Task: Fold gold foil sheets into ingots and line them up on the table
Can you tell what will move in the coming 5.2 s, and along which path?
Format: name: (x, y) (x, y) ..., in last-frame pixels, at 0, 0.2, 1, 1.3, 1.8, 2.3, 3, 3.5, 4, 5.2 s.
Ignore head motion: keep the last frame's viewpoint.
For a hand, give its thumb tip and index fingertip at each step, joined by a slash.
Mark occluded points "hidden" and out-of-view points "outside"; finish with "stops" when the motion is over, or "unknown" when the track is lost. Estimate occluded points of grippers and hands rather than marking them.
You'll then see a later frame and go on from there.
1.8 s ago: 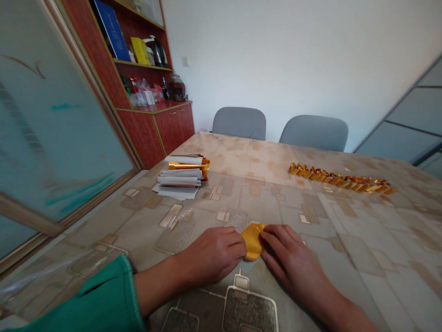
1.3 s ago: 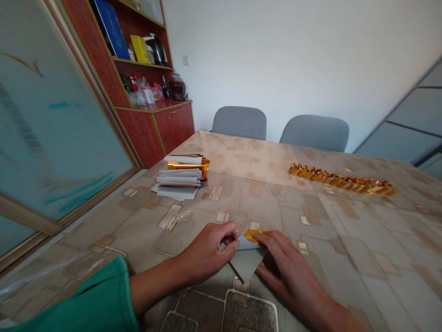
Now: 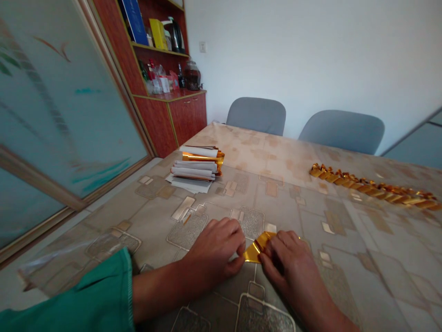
gold foil sheet: (257, 247) (261, 244) (265, 245) (268, 247) (268, 249) (267, 248) (265, 257) (260, 247) (274, 240) (277, 280)
left hand: (237, 253)/(241, 253) (250, 255)/(258, 255) (246, 270)/(265, 265) (239, 272)/(262, 268) (224, 266)/(253, 265) (256, 254)/(256, 246) (262, 243)/(255, 259) (257, 229)/(251, 249) (274, 263)/(272, 249) (268, 265)/(263, 270)
right hand: (265, 253)/(270, 264) (265, 251)/(267, 256) (274, 263)/(264, 268) (286, 296)/(263, 266) (285, 299)/(264, 271) (279, 238)/(276, 239) (276, 242)/(277, 251) (304, 234)/(299, 239) (272, 259)/(262, 251) (286, 287)/(294, 302)

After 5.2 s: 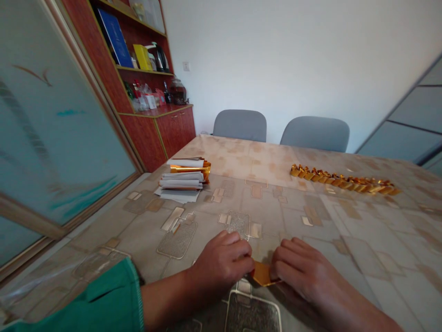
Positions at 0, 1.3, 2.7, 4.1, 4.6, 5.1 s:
left hand: (253, 261)/(249, 267) (238, 293)/(260, 282) (238, 296)/(262, 281) (220, 328)/(257, 293) (250, 281)/(246, 282) (250, 275)/(248, 266)
right hand: (268, 277)/(277, 290) (262, 265)/(265, 271) (258, 262)/(266, 272) (263, 268)/(266, 270) (266, 261)/(264, 264) (265, 261)/(265, 264)

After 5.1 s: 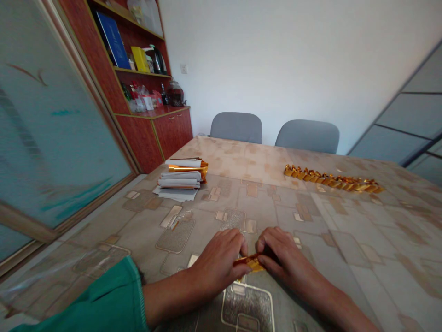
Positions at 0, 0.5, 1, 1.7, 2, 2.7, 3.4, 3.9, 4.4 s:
gold foil sheet: (253, 264) (251, 245) (252, 228) (259, 251) (246, 228) (243, 225) (226, 203) (246, 238) (244, 231)
left hand: (246, 268)/(244, 260) (251, 244)/(245, 254) (245, 224)/(242, 235) (260, 247)/(247, 252) (248, 227)/(240, 234) (243, 221)/(235, 228) (230, 206)/(223, 213) (247, 233)/(241, 234) (252, 239)/(246, 238)
right hand: (259, 254)/(259, 256) (252, 243)/(256, 252) (288, 220)/(273, 220) (272, 221)/(266, 210) (255, 235)/(249, 246) (257, 234)/(250, 225) (250, 244)/(259, 258) (256, 258)/(244, 249) (255, 248)/(252, 255)

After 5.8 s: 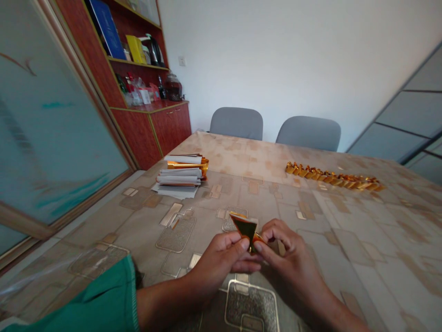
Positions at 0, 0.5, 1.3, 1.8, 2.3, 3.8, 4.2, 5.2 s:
gold foil sheet: (249, 231) (252, 238) (245, 229) (246, 229) (245, 229) (246, 227) (257, 247) (252, 240)
left hand: (259, 241)/(262, 248) (265, 250)/(267, 257) (252, 232)/(260, 233) (250, 234)/(255, 246) (250, 232)/(249, 246) (251, 231)/(244, 225) (259, 255)/(251, 245) (251, 233)/(239, 233)
right hand: (255, 242)/(264, 252) (253, 251)/(263, 263) (253, 243)/(253, 249) (252, 243)/(258, 255) (258, 239)/(254, 250) (261, 232)/(257, 247) (261, 251)/(249, 249) (258, 239)/(258, 252)

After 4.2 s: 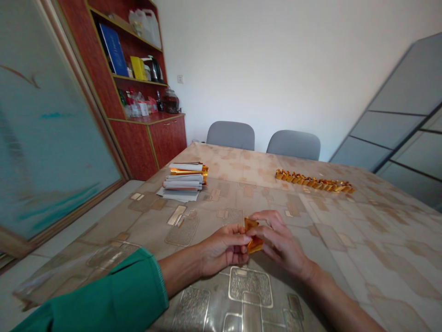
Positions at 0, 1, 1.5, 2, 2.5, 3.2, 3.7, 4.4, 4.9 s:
gold foil sheet: (253, 235) (248, 231) (247, 233) (247, 235) (246, 236) (247, 239) (249, 236) (247, 227) (250, 226)
left hand: (255, 240)/(247, 236) (247, 224)/(238, 226) (242, 225)/(236, 224) (245, 229)/(238, 226) (249, 231)/(239, 229) (249, 230)/(238, 228) (247, 229)/(237, 228) (248, 226)/(238, 228) (254, 229)/(243, 230)
right hand: (256, 239)/(246, 237) (253, 228)/(253, 241) (260, 234)/(249, 218) (252, 247)/(242, 239) (246, 252)/(239, 249) (250, 247)/(246, 249) (250, 242)/(242, 241) (249, 234)/(250, 240) (249, 231)/(256, 236)

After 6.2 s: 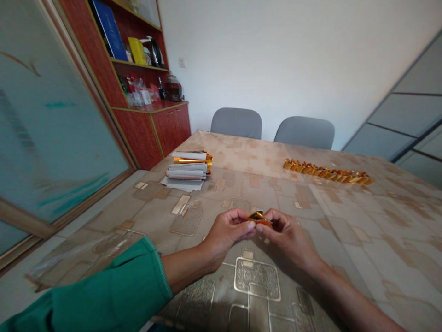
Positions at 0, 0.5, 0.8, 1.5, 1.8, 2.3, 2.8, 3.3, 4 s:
right hand: (255, 225)/(264, 230) (259, 219)/(263, 228) (256, 223)/(258, 233) (255, 223)/(259, 234) (254, 224)/(252, 230) (253, 225)/(255, 231) (258, 221)/(259, 232) (258, 223)/(262, 230) (261, 220)/(264, 230)

